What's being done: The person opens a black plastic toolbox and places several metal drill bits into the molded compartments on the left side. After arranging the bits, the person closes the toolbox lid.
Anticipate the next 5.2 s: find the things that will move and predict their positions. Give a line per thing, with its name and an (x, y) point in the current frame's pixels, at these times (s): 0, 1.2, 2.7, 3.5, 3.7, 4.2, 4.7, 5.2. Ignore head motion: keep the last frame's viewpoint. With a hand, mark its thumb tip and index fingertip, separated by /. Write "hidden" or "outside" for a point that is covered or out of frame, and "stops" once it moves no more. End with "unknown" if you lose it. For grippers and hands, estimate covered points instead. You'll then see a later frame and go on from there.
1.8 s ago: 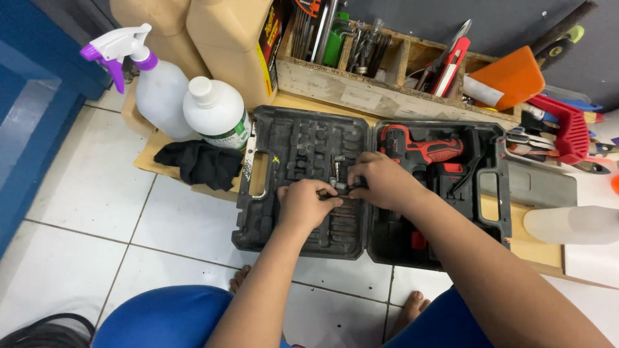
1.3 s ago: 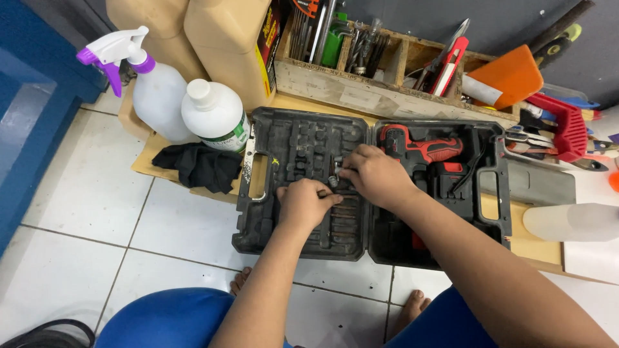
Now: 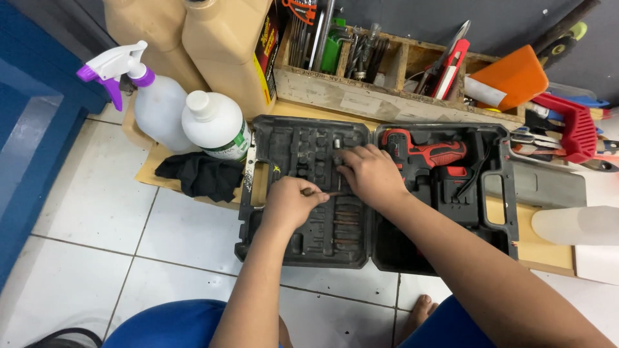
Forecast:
dark drill bit: (317, 192) (324, 189) (342, 226) (342, 226) (343, 224) (333, 220) (347, 209) (347, 209)
left hand: (324, 194)/(323, 191) (332, 188)/(334, 187) (329, 226)/(332, 228) (329, 230)/(335, 219) (335, 231)/(333, 225) (335, 225)/(336, 223) (326, 181)/(328, 180) (335, 184)/(337, 180)
right hand: (343, 169)/(341, 157) (354, 187)/(355, 182) (349, 234)/(351, 219) (351, 234)/(352, 219) (352, 234)/(352, 220) (348, 232)/(355, 224) (355, 183)/(356, 176) (356, 158)/(355, 149)

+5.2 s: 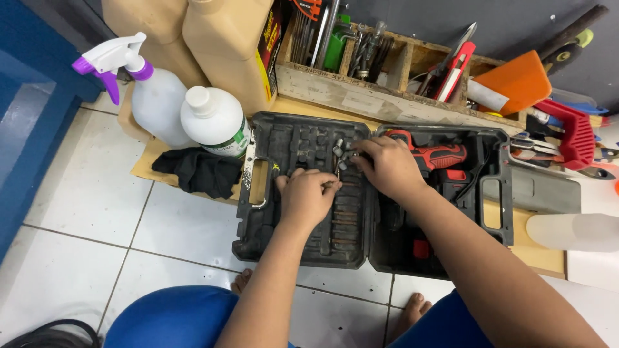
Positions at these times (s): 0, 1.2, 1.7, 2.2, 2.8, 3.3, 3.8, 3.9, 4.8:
left hand: (334, 184)/(337, 180) (332, 182)/(334, 175) (327, 184)/(332, 178) (334, 176)/(337, 174) (341, 174)/(335, 177) (350, 176)/(354, 171) (336, 176)/(338, 172) (334, 176)/(339, 172) (338, 172)/(339, 175)
right hand: (356, 158)/(355, 149) (349, 180)/(353, 164) (347, 167)/(341, 159) (354, 160)/(350, 152) (355, 164)/(348, 152) (361, 160)/(356, 146) (364, 177)/(363, 175) (363, 185)/(361, 180) (363, 193)/(357, 182)

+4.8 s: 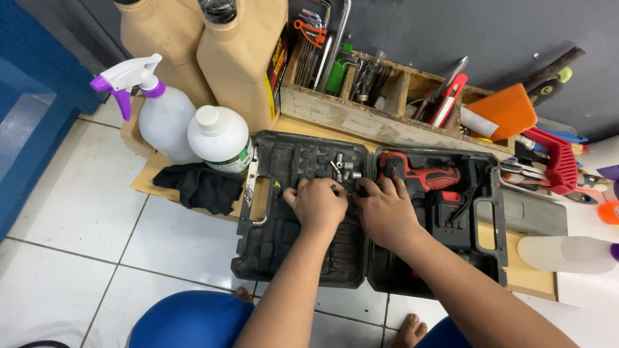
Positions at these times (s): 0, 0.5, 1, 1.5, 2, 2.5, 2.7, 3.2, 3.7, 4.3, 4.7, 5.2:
left hand: (339, 191)/(340, 193) (322, 187)/(326, 181) (324, 188)/(327, 181) (324, 187)/(328, 182) (348, 192)/(347, 184) (337, 184)/(337, 183) (342, 190)/(342, 187) (343, 189)/(346, 187) (338, 186)/(342, 181) (343, 182)/(342, 181) (343, 183)/(341, 181) (318, 172)/(325, 169)
right hand: (363, 212)/(357, 201) (345, 193)/(345, 178) (341, 185)/(337, 171) (333, 170)/(339, 165) (369, 181)/(365, 179) (360, 194)/(363, 178) (365, 170)/(369, 164) (364, 203)/(359, 187) (360, 219)/(357, 188) (360, 219)/(357, 188) (359, 218)/(356, 191) (346, 169)/(349, 159)

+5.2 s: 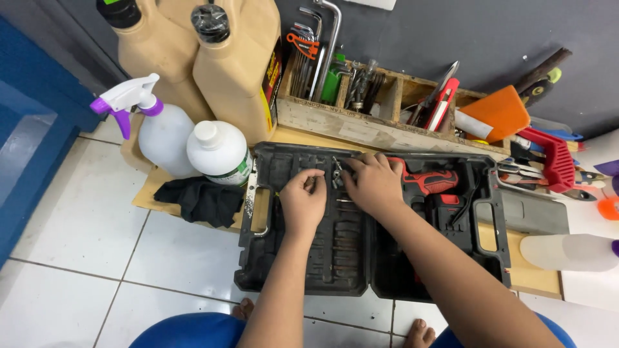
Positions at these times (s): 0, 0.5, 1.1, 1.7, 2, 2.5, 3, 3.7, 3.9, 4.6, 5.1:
short silver bit: (337, 163) (347, 177) (361, 194) (373, 203) (373, 202) hidden hidden hidden hidden (330, 231) (330, 231)
small chrome socket: (353, 177) (353, 177) (353, 177) (353, 177) (353, 177) (353, 177) (353, 177) (353, 177) (353, 177) (353, 177) (348, 189)
left hand: (316, 179)/(322, 175) (308, 174)/(313, 165) (328, 216)/(330, 194) (324, 219)/(332, 205) (309, 236)/(321, 218) (289, 247)/(303, 227) (308, 212)/(313, 201) (337, 214)/(338, 184) (346, 208)/(343, 180) (333, 209)/(331, 190) (336, 192)/(344, 184)
right hand: (344, 174)/(347, 164) (350, 175)/(352, 169) (360, 203)/(353, 190) (374, 210)/(362, 202) (375, 212)/(363, 200) (360, 233)/(346, 225) (340, 248)/(333, 237) (339, 228)/(340, 215) (343, 216)/(341, 220) (347, 201)/(338, 193) (371, 185)/(366, 180)

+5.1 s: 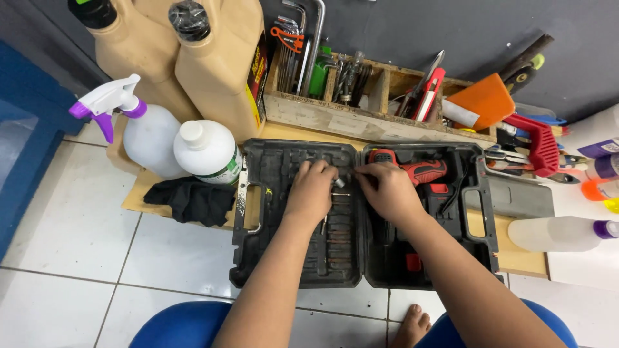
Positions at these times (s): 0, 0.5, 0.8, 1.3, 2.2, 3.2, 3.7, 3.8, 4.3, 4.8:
left hand: (327, 185)/(335, 177) (328, 190)/(335, 184) (332, 175)/(332, 172) (331, 174)/(330, 174) (326, 179)/(327, 176) (333, 174)/(332, 172) (333, 175)/(333, 173) (332, 173)/(333, 172) (325, 173)/(327, 166) (246, 245)/(245, 220)
right hand: (361, 176)/(356, 171) (344, 177)/(340, 175) (347, 180)/(351, 172) (352, 178)/(350, 171) (365, 191)/(357, 185) (352, 192)/(347, 179) (350, 190)/(348, 182) (351, 190)/(348, 181) (350, 188)/(353, 176) (322, 216)/(318, 208)

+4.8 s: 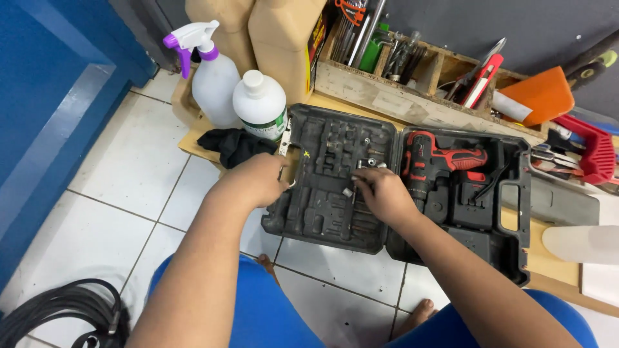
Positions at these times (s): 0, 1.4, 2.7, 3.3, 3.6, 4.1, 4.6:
left hand: (286, 186)/(286, 168) (318, 163)/(321, 153) (308, 156)/(307, 144) (309, 165)/(309, 153) (306, 165)/(304, 151) (306, 160)/(304, 150) (308, 160)/(308, 150)
right hand: (355, 182)/(353, 174) (351, 171)/(346, 165) (346, 132)/(340, 125) (341, 204)/(335, 197) (338, 203)/(333, 200) (337, 145)/(330, 143) (342, 164)/(330, 141)

